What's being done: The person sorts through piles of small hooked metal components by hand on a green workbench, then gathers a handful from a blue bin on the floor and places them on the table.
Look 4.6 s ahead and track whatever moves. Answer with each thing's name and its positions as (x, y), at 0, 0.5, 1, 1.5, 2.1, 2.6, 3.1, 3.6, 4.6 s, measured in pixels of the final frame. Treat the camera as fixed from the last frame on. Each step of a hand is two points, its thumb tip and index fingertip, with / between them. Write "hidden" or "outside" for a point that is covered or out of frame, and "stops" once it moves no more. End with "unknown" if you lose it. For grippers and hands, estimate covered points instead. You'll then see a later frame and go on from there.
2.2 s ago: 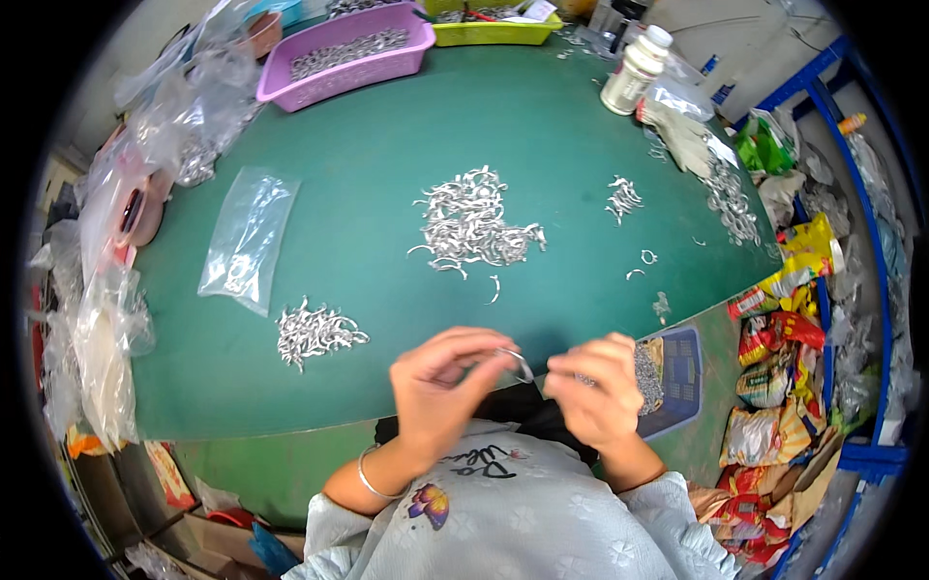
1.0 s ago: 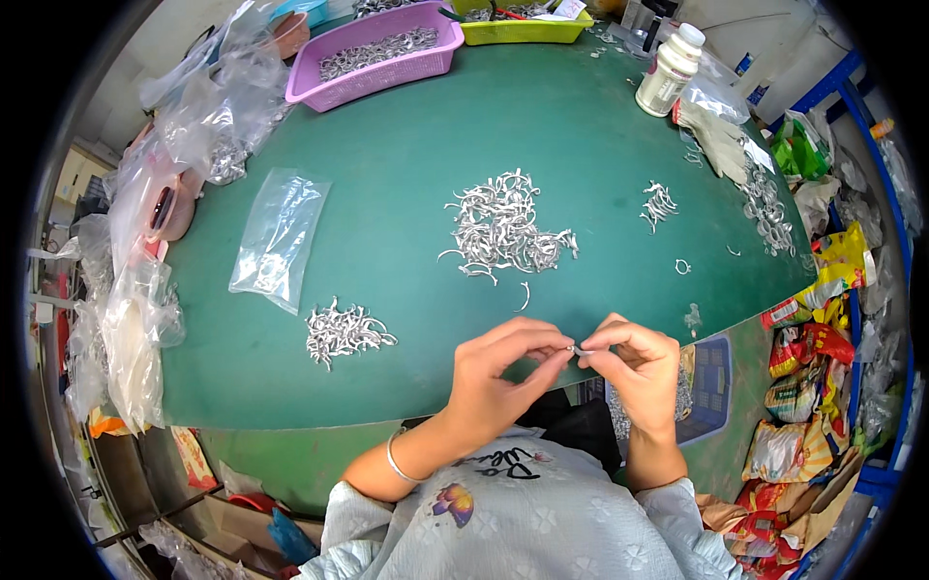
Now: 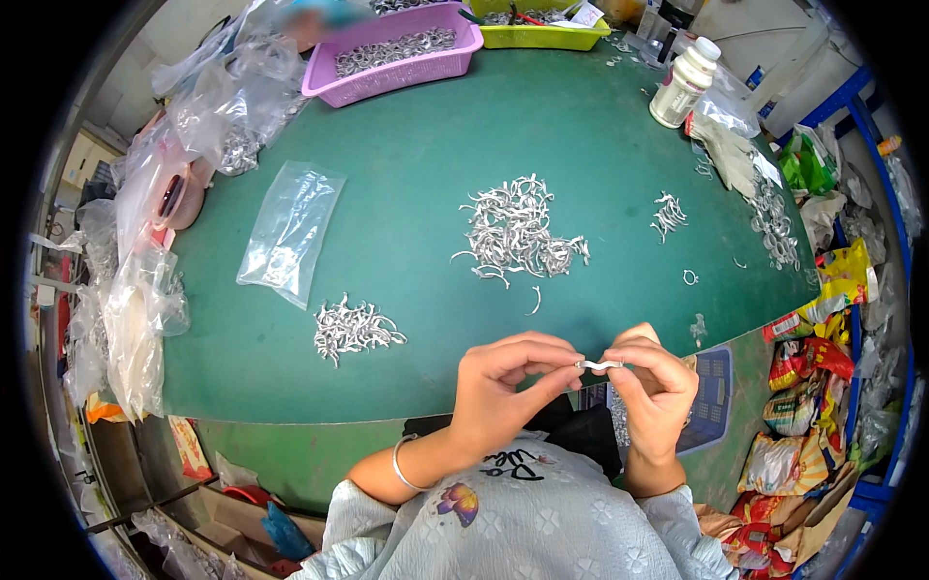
curved silver metal hook: (740, 264) (740, 264) (740, 264) (740, 264) (666, 283) (620, 345) (615, 373) (611, 376) (456, 329)
left hand: (567, 374)/(577, 356) (510, 245)/(516, 244) (517, 192)/(520, 177) (535, 335)/(554, 310) (581, 377)/(591, 329) (591, 362)/(596, 345) (589, 378)/(601, 365) (588, 378)/(597, 369) (432, 326)/(437, 314)
right hand: (602, 370)/(604, 351) (598, 334)/(595, 319) (740, 294)/(741, 291) (722, 271)/(727, 270) (662, 291)/(661, 279) (622, 345)/(623, 329) (626, 370)/(627, 359) (627, 371)/(625, 366) (686, 294)/(694, 283)

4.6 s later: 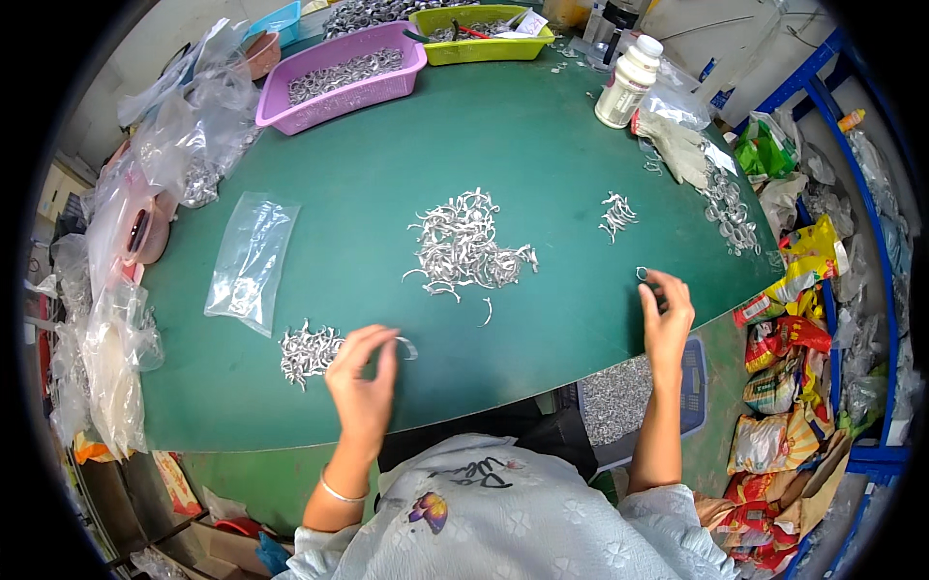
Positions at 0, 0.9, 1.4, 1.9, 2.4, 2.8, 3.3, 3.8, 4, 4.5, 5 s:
small silver metal ring: (642, 273) (709, 236) (709, 236) hidden hidden hidden hidden hidden hidden hidden hidden
curved silver metal hook: hidden hidden (538, 278) (526, 341) (537, 358) (542, 360) (525, 363) (376, 337) hidden hidden hidden
curved silver metal hook: hidden hidden hidden hidden hidden hidden hidden (534, 256) (537, 254) (498, 340) (510, 351)
left hand: (389, 345)/(392, 332) (443, 357)/(456, 327) (477, 312)/(489, 277) (503, 346)/(508, 331) (509, 362)/(517, 348) (515, 365)/(512, 331) (512, 373)/(518, 353) (365, 353)/(362, 344) (334, 364)/(327, 350) (490, 346)/(493, 319) (490, 359)/(495, 339)
right hand: (640, 289)/(646, 277) (569, 255)/(564, 228) (553, 284)/(554, 279) (533, 350)/(532, 331) (537, 370)/(537, 347) (523, 367)/(536, 356) (523, 379)/(535, 357) (554, 268)/(556, 253) (549, 266)/(552, 261) (515, 343)/(518, 331) (520, 355)/(524, 344)

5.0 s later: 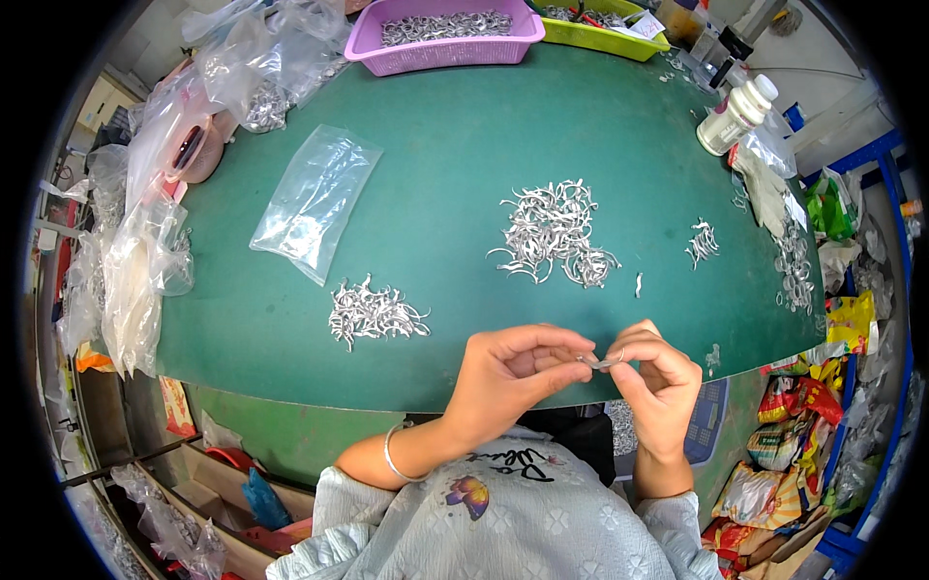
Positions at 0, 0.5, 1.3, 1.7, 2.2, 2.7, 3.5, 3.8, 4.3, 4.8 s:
curved silver metal hook: (599, 364) (604, 371) (525, 342) hidden hidden hidden hidden hidden hidden hidden
curved silver metal hook: (639, 286) (639, 286) (639, 286) (636, 292) (590, 375) (589, 384) (591, 388) (578, 370) hidden hidden
curved silver metal hook: hidden hidden hidden hidden hidden hidden hidden hidden (616, 259) (579, 357)
left hand: (577, 368)/(587, 348) (578, 369)/(594, 363) (502, 341)/(509, 324) (412, 319)/(412, 296) (571, 369)/(581, 353) (575, 387)/(586, 368) (570, 388)/(584, 377) (542, 367)/(549, 356) (392, 320)/(390, 308) (553, 361)/(572, 318)
right hand: (603, 368)/(611, 359) (612, 376)/(621, 368) (639, 321)/(650, 310) (639, 303)/(643, 300) (596, 375)/(604, 364) (603, 384)/(603, 376) (601, 408)/(600, 398) (601, 386)/(603, 371) (628, 271)/(632, 267) (586, 363)/(574, 364)

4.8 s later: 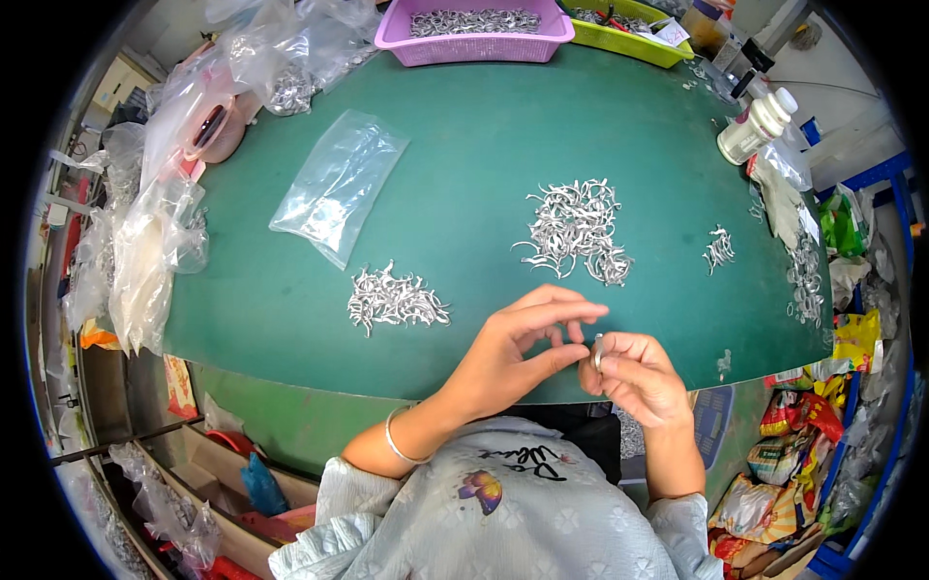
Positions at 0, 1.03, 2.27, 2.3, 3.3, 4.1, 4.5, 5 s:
curved silver metal hook: (598, 352) (608, 369) hidden hidden hidden hidden hidden hidden
curved silver metal hook: hidden hidden (620, 271) (620, 270) (612, 353) (616, 376) (593, 359) (607, 362)
left hand: (574, 355)/(595, 313) (576, 360)/(590, 371) (412, 319)/(407, 309) (409, 319)/(403, 307) (587, 357)/(594, 341) (594, 389)/(601, 369) (579, 370)/(585, 355) (592, 376)/(597, 365)
right hand: (606, 359)/(593, 360) (599, 379)/(606, 359) (625, 279)/(628, 267) (627, 279)/(629, 267) (620, 359)/(634, 337) (612, 383)/(621, 357) (608, 361)/(606, 343) (597, 378)/(600, 352)

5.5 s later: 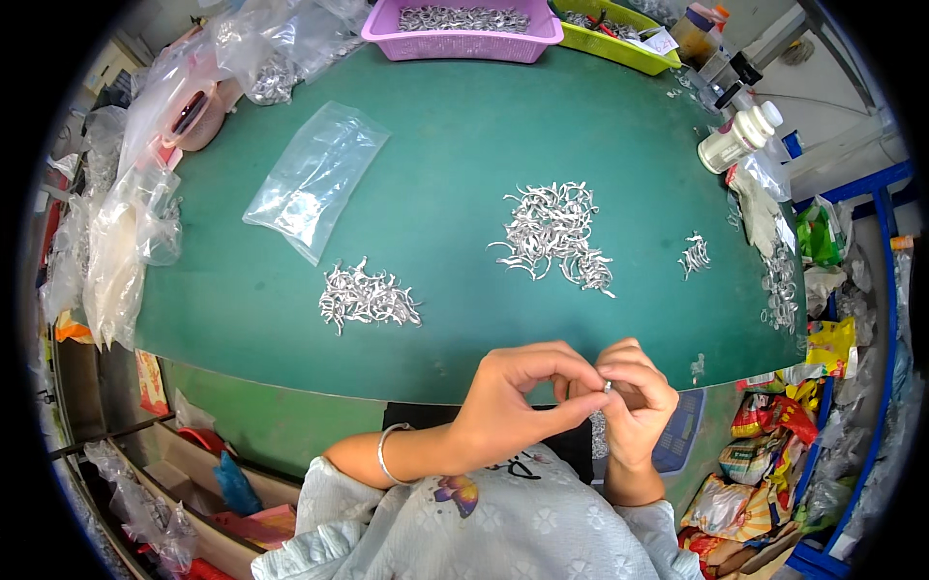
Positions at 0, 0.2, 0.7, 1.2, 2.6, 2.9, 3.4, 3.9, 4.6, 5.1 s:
curved silver metal hook: (607, 386) (610, 396) (540, 342) hidden hidden hidden hidden hidden hidden hidden
curved silver metal hook: (607, 293) (607, 293) (607, 293) (611, 298) (592, 391) (589, 400) (585, 384) (576, 346) (578, 380) (580, 385)
left hand: (588, 402)/(597, 386) (599, 408)/(603, 393) (529, 364)/(534, 350) (405, 325)/(400, 313) (575, 402)/(582, 387) (574, 406)/(576, 392) (558, 393)/(563, 386) (455, 334)/(449, 295) (554, 390)/(566, 366) (552, 389)/(566, 368)
right hand: (588, 393)/(596, 369) (592, 393)/(603, 371) (628, 331)/(631, 315) (620, 306)/(624, 303) (576, 400)/(596, 386) (574, 401)/(589, 392) (584, 393)/(597, 380) (608, 350)/(600, 338) (612, 365)/(588, 357) (580, 392)/(597, 385)

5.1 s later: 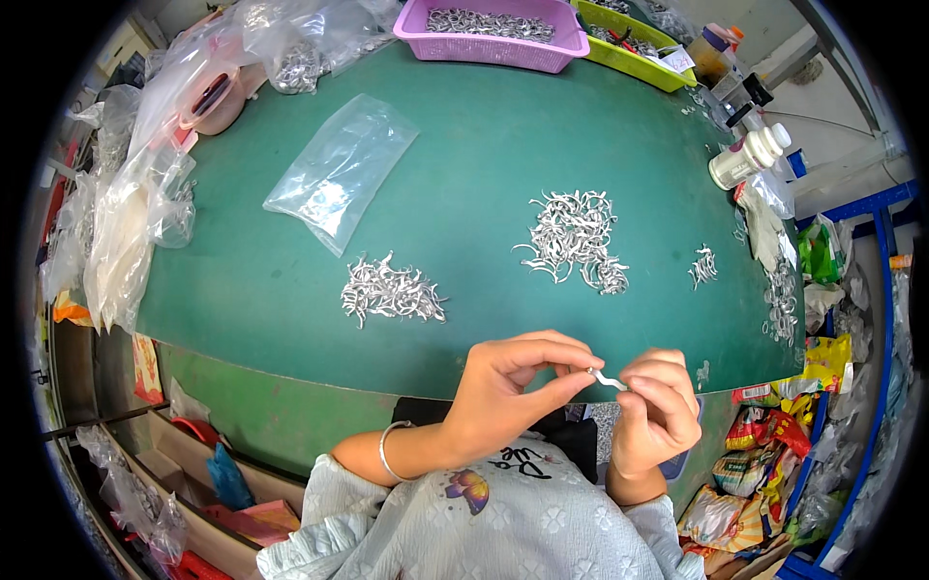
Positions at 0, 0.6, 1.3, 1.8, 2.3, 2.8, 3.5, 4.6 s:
curved silver metal hook: (608, 380) (449, 306) hidden hidden hidden hidden hidden hidden
curved silver metal hook: hidden hidden (600, 312) (598, 367) (599, 381) (600, 377) (606, 394) hidden
left hand: (580, 384)/(595, 364) (432, 310)/(435, 298) (564, 336)/(570, 307) (586, 369)/(594, 335) (589, 386)/(593, 364) (585, 385)/(594, 365) (588, 393)/(603, 377) (582, 363)/(589, 343)
right hand: (606, 388)/(623, 380) (636, 292)/(640, 275) (617, 323)/(613, 324) (601, 372)/(605, 356) (613, 379)/(609, 375) (603, 389)/(617, 380) (596, 416)/(602, 414) (610, 375)/(614, 364)

